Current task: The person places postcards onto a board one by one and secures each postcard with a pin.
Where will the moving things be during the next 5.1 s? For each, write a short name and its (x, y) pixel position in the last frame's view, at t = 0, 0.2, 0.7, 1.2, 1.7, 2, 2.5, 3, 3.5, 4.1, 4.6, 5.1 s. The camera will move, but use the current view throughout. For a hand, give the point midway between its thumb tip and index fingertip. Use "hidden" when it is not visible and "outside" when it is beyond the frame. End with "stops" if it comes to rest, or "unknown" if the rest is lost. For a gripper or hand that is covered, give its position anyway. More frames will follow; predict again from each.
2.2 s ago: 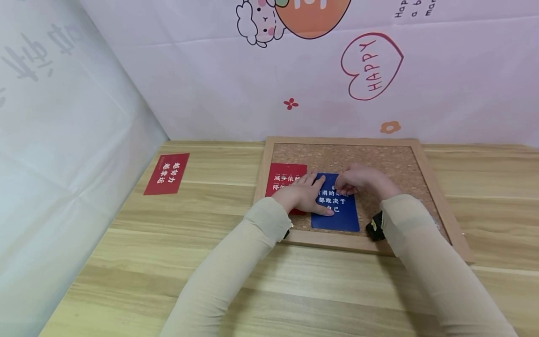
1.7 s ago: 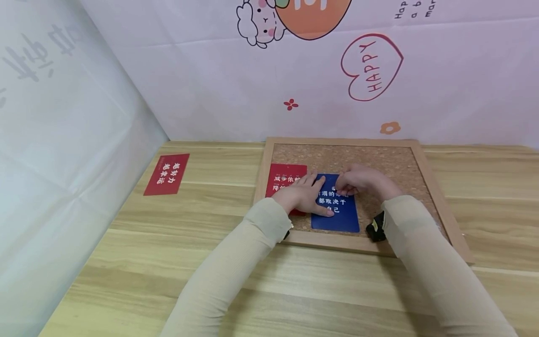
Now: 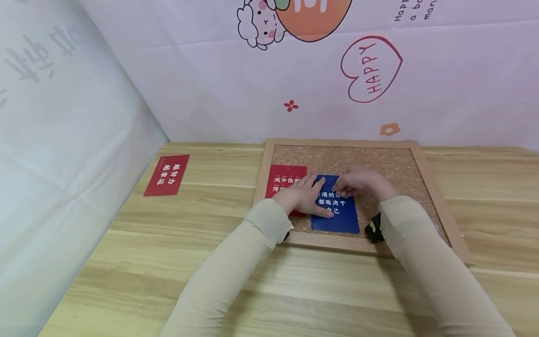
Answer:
right hand: (338, 190) (338, 190) (337, 191) (337, 190) (337, 189) (337, 188) (338, 186) (339, 185) (339, 183) (340, 171) (355, 163) (375, 159)

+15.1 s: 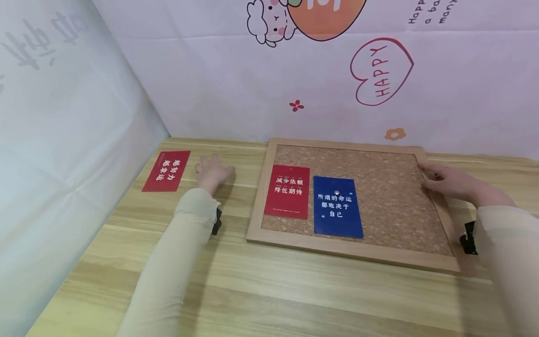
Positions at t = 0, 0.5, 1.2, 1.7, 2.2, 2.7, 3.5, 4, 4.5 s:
left hand: (229, 162) (220, 166) stops

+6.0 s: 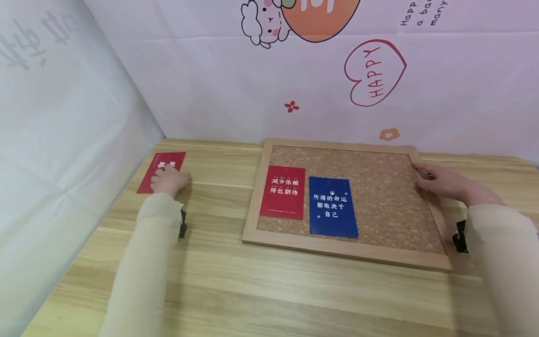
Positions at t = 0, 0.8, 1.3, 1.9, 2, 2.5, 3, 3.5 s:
red postcard with two lines of three large white characters: (162, 172) (162, 173) (165, 172) (172, 171) (173, 170) (176, 171) (183, 169) (195, 159)
left hand: (182, 172) (175, 174) (177, 175) (174, 179) (174, 177) (176, 177) (187, 169) (188, 151)

